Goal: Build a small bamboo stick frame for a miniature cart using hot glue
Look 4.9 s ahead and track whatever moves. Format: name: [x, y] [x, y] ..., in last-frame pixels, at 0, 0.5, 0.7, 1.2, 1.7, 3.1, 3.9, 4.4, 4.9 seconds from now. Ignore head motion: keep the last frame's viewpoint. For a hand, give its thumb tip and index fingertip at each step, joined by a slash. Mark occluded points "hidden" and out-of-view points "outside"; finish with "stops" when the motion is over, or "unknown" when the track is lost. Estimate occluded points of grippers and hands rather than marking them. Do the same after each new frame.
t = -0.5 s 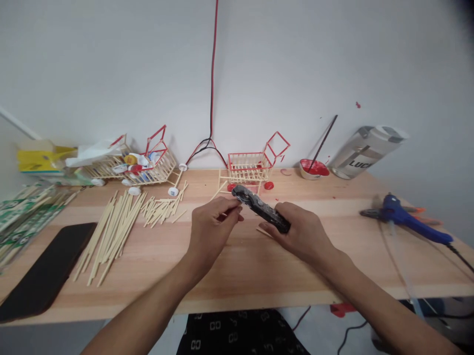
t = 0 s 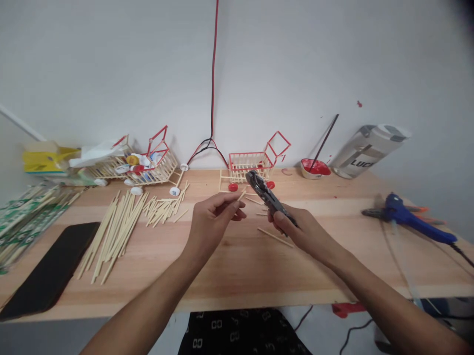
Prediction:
black hand cutter: [267, 196] [260, 202] [257, 203] [258, 205] [258, 204] [261, 206] [261, 207] [261, 208] [293, 194]
right hand: [272, 213]/[274, 226] [267, 218]/[271, 231] [266, 219]/[273, 232] [264, 223]/[282, 232] [269, 222]/[278, 236] [264, 223]/[286, 234] [274, 223]/[281, 241] [267, 225]/[288, 238] [293, 210]/[308, 221]

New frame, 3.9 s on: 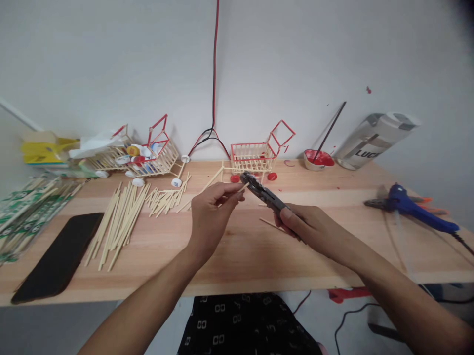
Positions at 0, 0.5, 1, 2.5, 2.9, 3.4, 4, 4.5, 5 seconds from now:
black hand cutter: [265, 194] [265, 196] [296, 184] [311, 214] stops
small bamboo stick frame: [243, 188] [241, 189] [240, 185] [240, 208] stops
left hand: [241, 193]/[246, 188] [241, 193]/[246, 191] [241, 190]/[241, 182] [235, 188]/[236, 184] [238, 188]/[238, 184] stops
right hand: [277, 211]/[283, 230] [269, 214]/[290, 226] [295, 200]/[309, 210] [243, 197]/[233, 179] [244, 182]/[234, 179] [240, 178]/[242, 180] [245, 176]/[248, 181] [245, 179]/[251, 184] [245, 182]/[251, 186]

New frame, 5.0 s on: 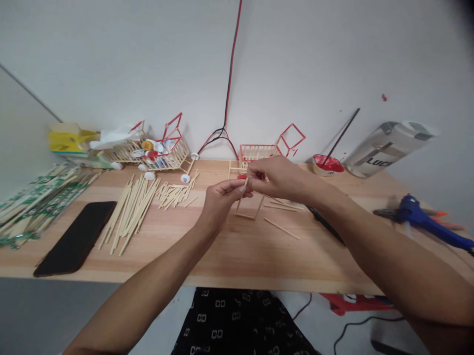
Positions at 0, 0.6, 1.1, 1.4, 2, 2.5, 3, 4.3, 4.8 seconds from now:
black hand cutter: [318, 216] [318, 216] [315, 204] [315, 199] [285, 164] [275, 159] [268, 172] [337, 198] [337, 198]
blue hot glue gun: [421, 217] [421, 217] [421, 217] [421, 217] [421, 217] [421, 217] [421, 217] [427, 216] [468, 205]
right hand: [254, 181]/[260, 185] [264, 165]/[261, 175] [324, 213]/[331, 216] [317, 212]/[326, 216] [301, 187]/[299, 169] [288, 184]/[284, 166] [288, 189]/[284, 174] [424, 223]/[432, 212] [438, 212]/[439, 207]

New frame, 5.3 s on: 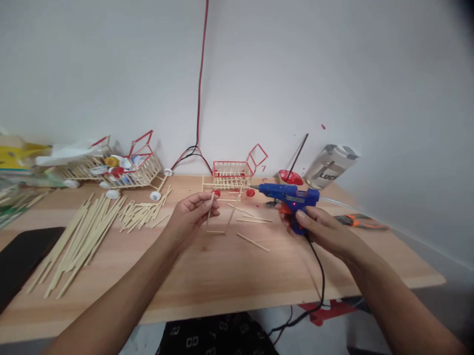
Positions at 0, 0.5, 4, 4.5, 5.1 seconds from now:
small bamboo stick frame: [218, 218] [208, 211] stops
blue hot glue gun: [293, 198] [253, 190] hidden hidden [188, 202]
right hand: [294, 213]/[278, 210] [272, 197]/[259, 206] unknown

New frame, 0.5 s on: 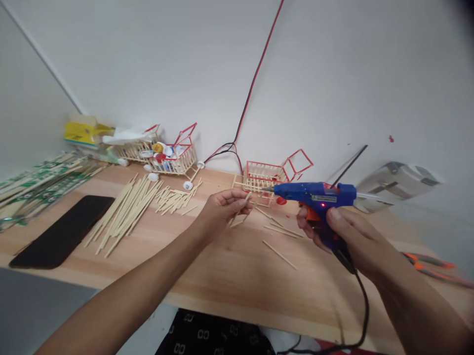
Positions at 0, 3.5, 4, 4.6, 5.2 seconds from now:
blue hot glue gun: [320, 201] hidden hidden [280, 203] [352, 201]

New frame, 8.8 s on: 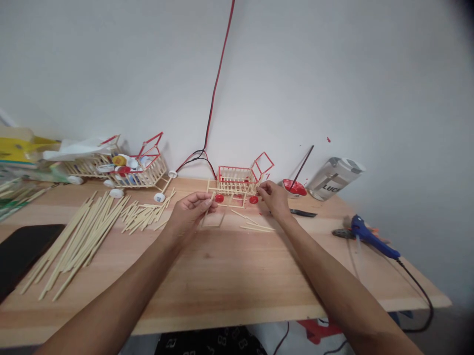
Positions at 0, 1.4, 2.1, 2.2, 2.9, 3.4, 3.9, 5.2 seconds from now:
short bamboo stick: [256, 188] [225, 194] stops
right hand: [257, 187]/[257, 190] [237, 197]/[236, 200] stops

